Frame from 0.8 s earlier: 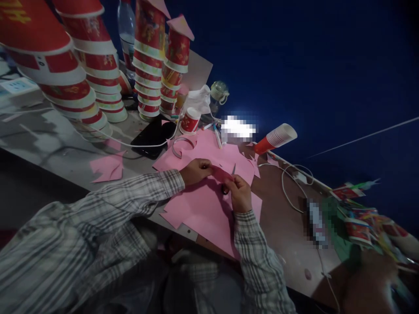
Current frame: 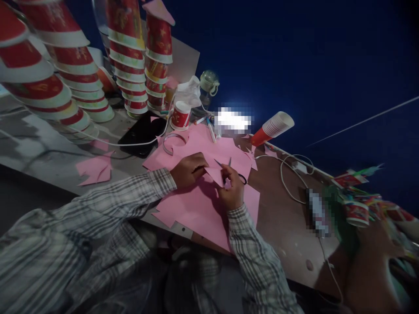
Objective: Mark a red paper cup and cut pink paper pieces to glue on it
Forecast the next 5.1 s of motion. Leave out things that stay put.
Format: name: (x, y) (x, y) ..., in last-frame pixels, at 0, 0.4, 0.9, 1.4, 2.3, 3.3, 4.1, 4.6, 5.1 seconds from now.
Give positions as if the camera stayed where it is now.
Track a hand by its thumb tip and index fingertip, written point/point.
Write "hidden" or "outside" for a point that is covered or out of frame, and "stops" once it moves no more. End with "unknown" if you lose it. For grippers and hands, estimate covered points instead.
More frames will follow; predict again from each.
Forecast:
pink paper circle cone: (215, 175) (217, 171) (215, 169) (215, 168) (212, 175) (204, 177) stops
left hand: (206, 169)/(207, 173) (207, 168)/(202, 170) (206, 167)/(207, 160) (206, 166)/(212, 155) (205, 167)/(209, 165) stops
right hand: (214, 179)/(221, 164) (218, 177)/(222, 166) (225, 172)/(230, 164) (226, 172)/(231, 164) (228, 170)/(224, 168) (222, 175)/(227, 169) (233, 171)/(235, 166) (216, 132)/(218, 136) (249, 153)/(251, 151)

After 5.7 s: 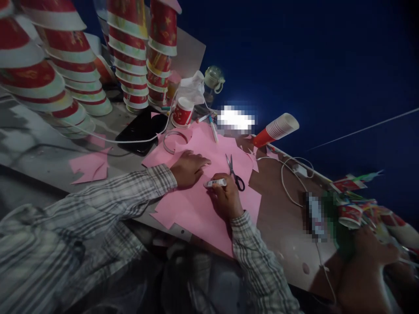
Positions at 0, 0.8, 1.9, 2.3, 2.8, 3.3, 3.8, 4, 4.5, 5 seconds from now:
white glue stick: (217, 183) (217, 184) (219, 177) (215, 176) (216, 175) (215, 180) (217, 181) (215, 176) (217, 178) (237, 183)
left hand: (203, 171)/(211, 165) (205, 179)/(210, 177) (214, 181)/(216, 172) (214, 179)/(216, 172) (216, 177)/(216, 172) (215, 183)/(217, 178) (216, 181)/(216, 179) (216, 178)/(215, 176) (216, 182)/(218, 173) (206, 189)/(212, 180)
right hand: (214, 183)/(212, 183) (214, 183)/(213, 183) (224, 181)/(226, 175) (221, 182)/(222, 177) (224, 181)/(221, 183) (228, 180)/(215, 187) (223, 177)/(215, 195) (224, 183)/(216, 186) (227, 185)/(219, 178) (233, 184)/(238, 180)

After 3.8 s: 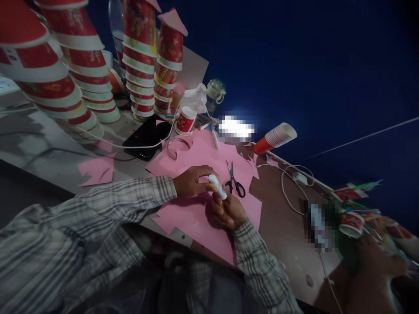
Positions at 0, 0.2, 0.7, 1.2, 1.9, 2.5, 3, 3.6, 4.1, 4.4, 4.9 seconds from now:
white glue stick: (217, 187) (216, 182) (218, 184) (237, 189) (222, 188) (232, 186) (224, 192) (228, 187) (225, 191) (221, 188) (223, 187)
left hand: (217, 186)/(217, 184) (217, 183)/(216, 181) (217, 187)/(219, 179) (207, 195)/(213, 186) stops
right hand: (224, 182)/(216, 200) (225, 189)/(217, 192) (227, 190)/(220, 183) (233, 190)/(239, 186) (219, 191)/(219, 183) (225, 189)/(226, 183) (221, 193)/(222, 188) (223, 190)/(224, 185) (222, 191)/(222, 186) (218, 192)/(216, 186) (220, 191)/(220, 185)

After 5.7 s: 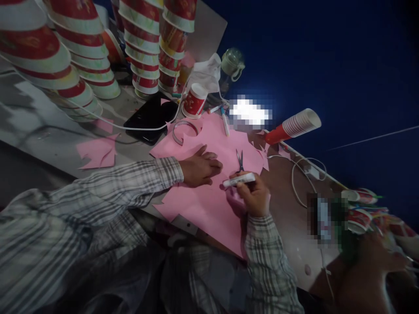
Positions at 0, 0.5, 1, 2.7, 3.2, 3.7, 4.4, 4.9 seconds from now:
pink paper circle cone: (223, 174) (223, 174) (223, 174) (223, 174) (223, 174) (223, 174) (223, 167) (232, 174)
white glue stick: (239, 180) (247, 178) (250, 178) (252, 179) (257, 171) (260, 165) (261, 175) (265, 174)
left hand: (212, 182)/(220, 175) (212, 182)/(220, 175) (212, 182)/(221, 174) (212, 181)/(221, 175) (215, 173)/(223, 171) (213, 175)/(218, 165) (213, 168)/(212, 168) (223, 168)/(219, 164)
right hand: (235, 181)/(235, 177) (239, 179)/(239, 175) (244, 179)/(245, 176) (247, 180)/(248, 176) unknown

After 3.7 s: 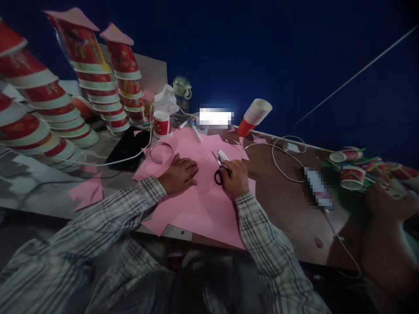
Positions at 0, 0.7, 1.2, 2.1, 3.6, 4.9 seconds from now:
pink paper circle cone: (203, 176) (200, 171) (206, 174) (202, 172) (206, 186) (206, 173)
white glue stick: (225, 159) (223, 167) (219, 166) stops
left hand: (197, 181)/(199, 171) (193, 175)/(193, 176) (198, 172)/(195, 170) (202, 176)/(198, 173) (195, 185)/(198, 186) (200, 175)/(199, 180)
right hand: (222, 168)/(221, 163) (229, 168)/(226, 167) (214, 176)/(215, 181) (207, 175)/(205, 173) (204, 183)/(204, 179) (212, 181)/(217, 159)

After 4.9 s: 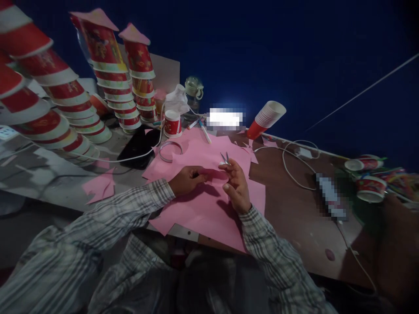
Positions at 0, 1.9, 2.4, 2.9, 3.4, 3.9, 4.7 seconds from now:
pink paper circle cone: (215, 174) (236, 171) (230, 169) (217, 174) (233, 157) (237, 157) (237, 157)
white glue stick: (225, 167) (225, 167) (225, 167) (225, 167) (225, 167) (231, 169) (252, 167)
single red paper cup: (172, 123) (195, 141) (216, 178) (211, 181) (215, 187) (206, 167) (211, 174)
left hand: (209, 176)/(207, 181) (196, 149)/(192, 128) (219, 189)/(217, 169) (219, 193)/(216, 169) (216, 205)/(221, 176) (209, 175)/(208, 156) (211, 179)/(214, 164)
right hand: (222, 183)/(227, 161) (257, 165)/(231, 161) (237, 186)/(228, 159) (216, 191)/(209, 173) (236, 152)/(230, 147) (235, 163)/(235, 160) (255, 170)/(251, 163)

